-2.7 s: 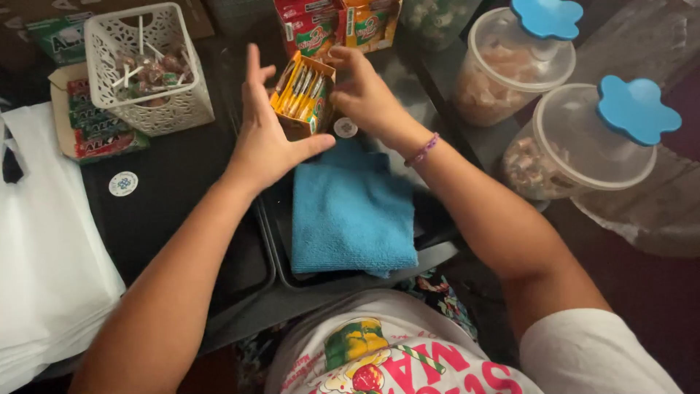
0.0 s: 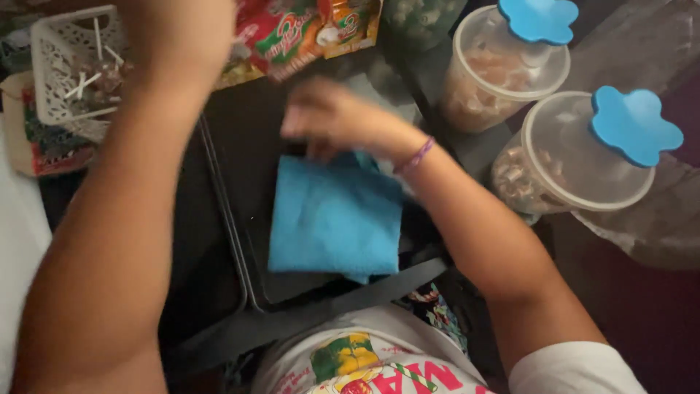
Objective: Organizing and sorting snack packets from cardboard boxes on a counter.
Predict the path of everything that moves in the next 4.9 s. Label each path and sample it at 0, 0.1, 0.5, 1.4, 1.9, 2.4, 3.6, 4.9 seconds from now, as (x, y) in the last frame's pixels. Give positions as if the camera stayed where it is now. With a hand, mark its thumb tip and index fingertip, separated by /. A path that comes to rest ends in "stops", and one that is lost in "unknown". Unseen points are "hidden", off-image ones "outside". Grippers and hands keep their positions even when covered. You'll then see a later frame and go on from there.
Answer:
red Manzana cardboard box: hidden (270, 54) (316, 102) (323, 93) (342, 125) (368, 119) (334, 113) (342, 122)
blue cloth: (337, 217) (337, 217) (337, 217) (226, 249) (214, 234) stops
right hand: (294, 127)/(292, 126) (334, 68)/(335, 41) (327, 92)/(298, 33) (332, 66)/(311, 29) (334, 91)/(312, 78) (356, 90)/(336, 90) (330, 77)/(321, 81) (332, 91)/(321, 88)

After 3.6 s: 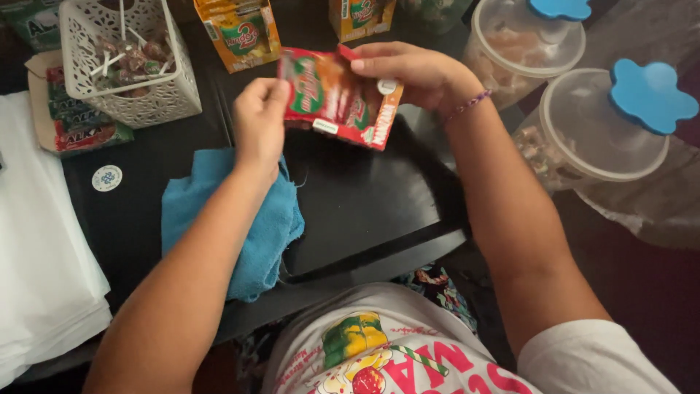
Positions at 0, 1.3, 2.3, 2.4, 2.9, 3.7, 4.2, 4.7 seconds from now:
red Manzana cardboard box: (355, 104) (364, 112) (370, 114) (368, 114) (381, 107) (368, 114) (373, 108) (369, 107)
red Manzana packet: hidden hidden hidden hidden (318, 84) (280, 90) stops
left hand: (286, 85)/(293, 90) (330, 99)/(321, 116) (293, 91)/(276, 75) (328, 104)/(304, 108) (282, 78)/(284, 86) (327, 100)/(310, 85) (313, 103)/(299, 76) (321, 95)/(289, 60)
right hand: (353, 68)/(342, 73) (356, 81)/(343, 79) (364, 81)/(354, 88) (364, 81)/(351, 85) (373, 70)/(353, 78) (368, 81)/(363, 85) (371, 69)/(351, 76) (370, 72)/(361, 79)

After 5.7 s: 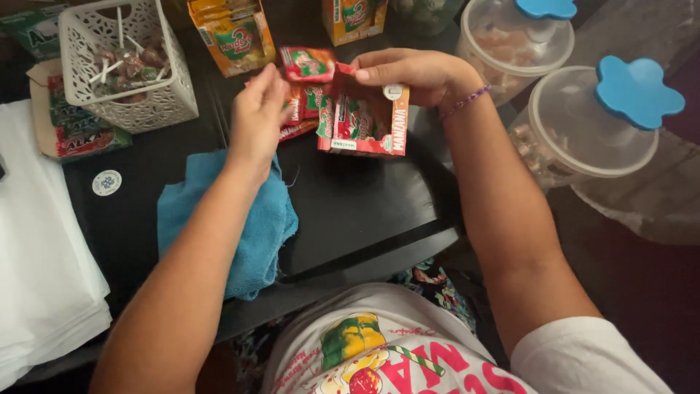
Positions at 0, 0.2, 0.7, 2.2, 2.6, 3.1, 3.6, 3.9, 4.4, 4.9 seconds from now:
red Manzana cardboard box: (364, 113) (356, 109) (361, 107) (229, 41) (309, 75) (339, 122) (297, 92) (279, 108) (322, 128) (296, 123)
blue cloth: (227, 224) (227, 224) (227, 224) (259, 206) (424, 127) (387, 183) (405, 125) (357, 138) (360, 195) (335, 148)
red Manzana packet: (307, 63) (295, 45) stops
red Manzana packet: hidden hidden (307, 94) (308, 62) stops
left hand: (279, 82)/(268, 64) (316, 97)/(279, 61) (292, 100)/(272, 61) (140, 33)/outside (270, 58)/(254, 10) (297, 136)/(306, 49) (247, 109)/(278, 78) (189, 72)/(265, 61) (260, 109)/(293, 74) (217, 95)/(269, 60)
right hand: (360, 79)/(355, 85) (355, 76)/(345, 83) (357, 69)/(353, 78) (270, 269)/(273, 246) (410, 117)/(422, 117) (358, 145)/(346, 127) (406, 101)/(421, 91) (324, 199)/(324, 178) (325, 124)/(312, 102) (289, 168)/(280, 108)

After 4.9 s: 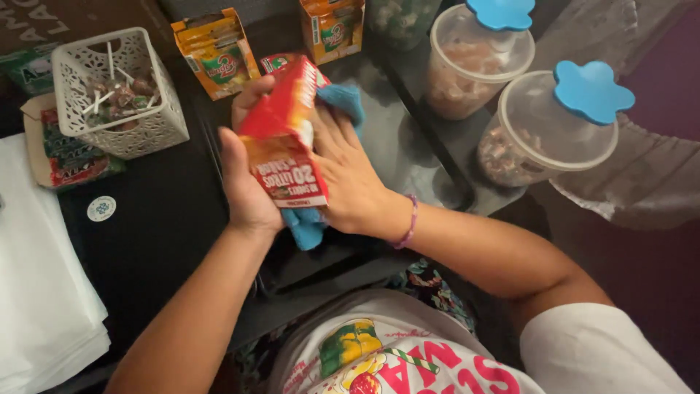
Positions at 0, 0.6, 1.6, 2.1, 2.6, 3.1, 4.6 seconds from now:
red Manzana cardboard box: (284, 137) (258, 124) (256, 124) (300, 123) (317, 92) (291, 78) (387, 85)
blue cloth: (323, 159) (316, 170) (316, 159) (385, 82) (368, 45) (343, 120) (332, 215)
left hand: (208, 115)/(256, 80) (185, 106)/(231, 82) (188, 108)/(233, 84) (287, 165)/(311, 93) (339, 143)/(249, 68) (314, 134)/(237, 75) (372, 123)/(358, 57)
right hand: (280, 179)/(268, 124) (275, 192)/(265, 162) (294, 215)/(265, 159) (364, 100)/(373, 94) (375, 97)/(331, 91) (348, 105)/(302, 112) (341, 250)/(345, 236)

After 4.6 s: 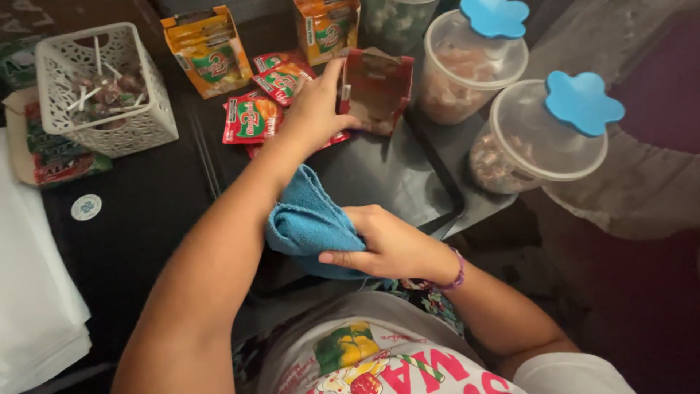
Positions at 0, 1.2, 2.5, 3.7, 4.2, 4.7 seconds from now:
blue cloth: (312, 224) (346, 199) (369, 209) (361, 206) (344, 222) (340, 222)
red Manzana packet: hidden (293, 82) (373, 186) (385, 204) (328, 128) (390, 53)
left hand: (359, 128)/(346, 62) (281, 99)/(294, 83) (380, 198)/(382, 156) (395, 210)/(395, 154) (328, 119)/(312, 108) (387, 55)/(385, 36)
right hand: (319, 261)/(325, 245) (374, 179)/(356, 177) (409, 153)/(370, 156) (416, 158)/(365, 162) (368, 210)/(349, 194) (364, 217)/(345, 191)

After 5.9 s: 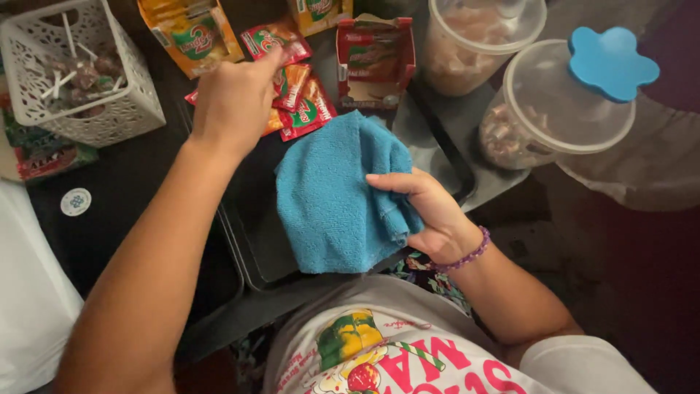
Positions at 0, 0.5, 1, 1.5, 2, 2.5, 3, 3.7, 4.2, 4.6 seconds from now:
blue cloth: (342, 195) (360, 193) (358, 183) (362, 199) (360, 179) (353, 176) (363, 167) (370, 150) (380, 148) (340, 182)
red Manzana packet: (270, 79) (366, 156) (368, 169) (356, 169) (372, 180) (386, 181) (364, 171) (361, 185) (363, 139) hidden
left hand: (269, 78)/(284, 54) (381, 202)/(381, 145) (381, 210)/(380, 141) (353, 163)/(346, 118) (391, 217)/(383, 143) (370, 185)/(373, 159) (391, 230)/(402, 172) (348, 198)/(374, 181) (355, 174)/(332, 177) unknown
right hand: (367, 184)/(352, 167) (401, 138)/(362, 145) (396, 142)/(364, 146) (389, 145)/(347, 153) (419, 129)/(362, 138) (390, 131)/(362, 156) (416, 128)/(368, 129) (383, 162)/(367, 151) (383, 148)/(378, 143) (374, 178)/(357, 159)

